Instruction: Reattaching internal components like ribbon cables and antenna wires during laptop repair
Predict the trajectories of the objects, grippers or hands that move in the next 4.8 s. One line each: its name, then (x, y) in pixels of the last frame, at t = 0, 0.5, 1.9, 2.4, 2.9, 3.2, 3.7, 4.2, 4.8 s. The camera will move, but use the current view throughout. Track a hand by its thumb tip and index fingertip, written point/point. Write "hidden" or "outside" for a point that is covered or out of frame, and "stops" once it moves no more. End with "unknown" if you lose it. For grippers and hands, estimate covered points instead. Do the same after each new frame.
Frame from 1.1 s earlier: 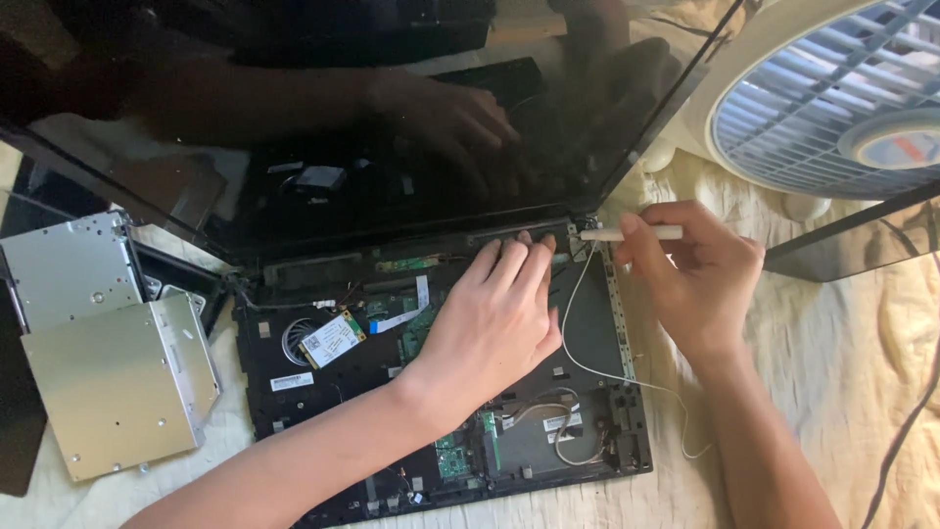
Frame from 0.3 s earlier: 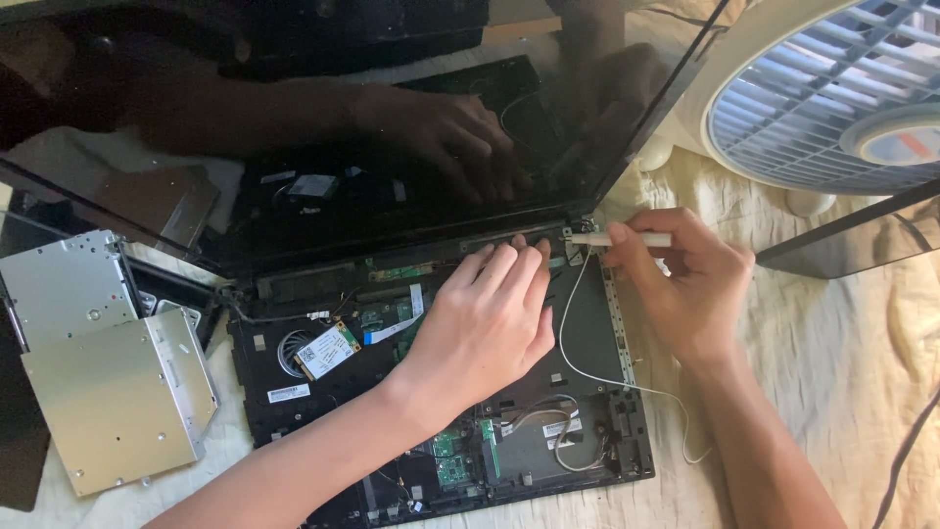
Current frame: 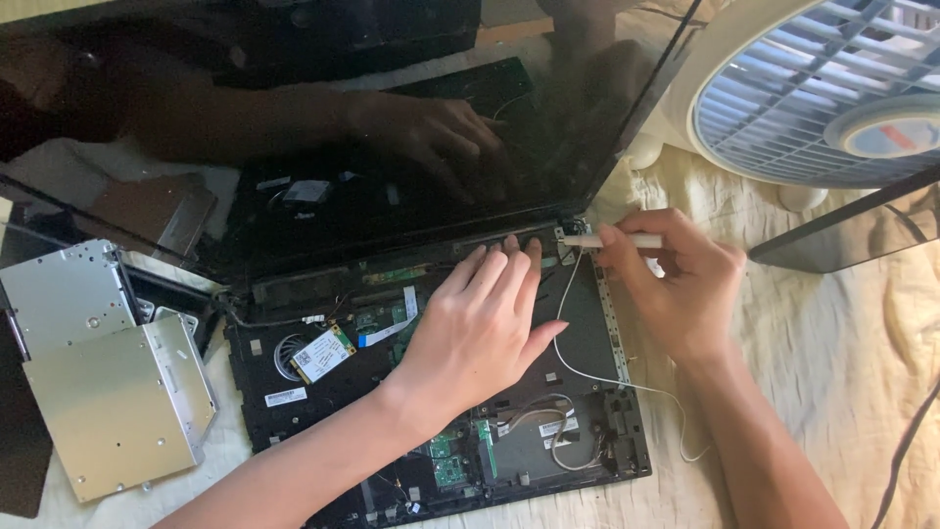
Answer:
small white screwdriver: (613, 241) (615, 246) hidden (653, 300) (637, 300) (628, 294) (633, 304) hidden hidden
left hand: (559, 314)/(535, 245) (556, 304)/(548, 236) (499, 271)/(516, 245) (513, 276)/(522, 249) (508, 270)/(518, 252) (511, 277)/(516, 256) (525, 289)/(516, 252) (522, 288)/(516, 252) (543, 299)/(520, 250)
right hand: (607, 230)/(619, 232) (611, 237)/(619, 240) (659, 248)/(660, 223) (624, 292)/(601, 265) (608, 292)/(588, 270) (608, 288)/(584, 274) (603, 305)/(596, 299) (604, 304)/(598, 279) (596, 282)/(599, 268)

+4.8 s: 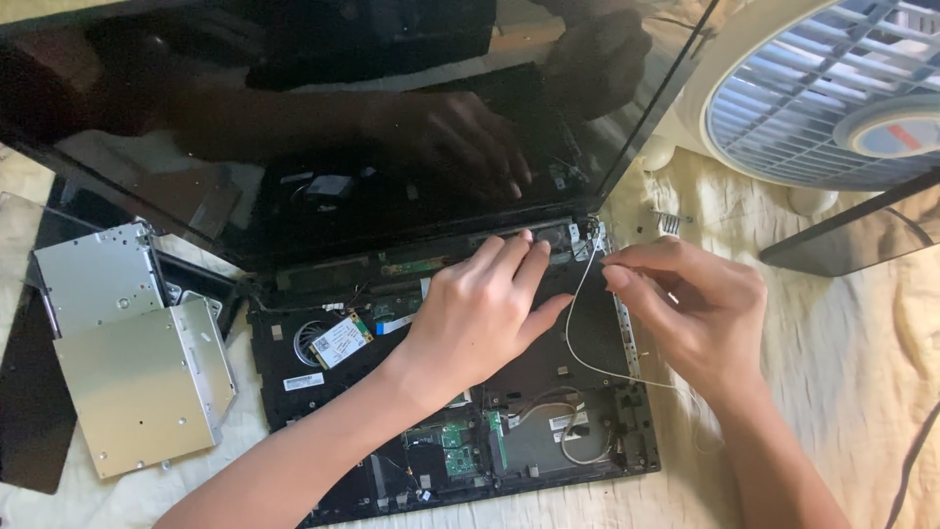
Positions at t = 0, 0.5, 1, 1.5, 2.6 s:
left hand: (559, 293)/(538, 244) (540, 280)/(540, 251) (544, 276)/(550, 232) (532, 286)/(544, 239) (544, 271)/(543, 236)
right hand: (613, 278)/(616, 263) (602, 253)/(581, 233) (606, 254)/(581, 233) (603, 257)/(571, 224) (623, 247)/(619, 225)

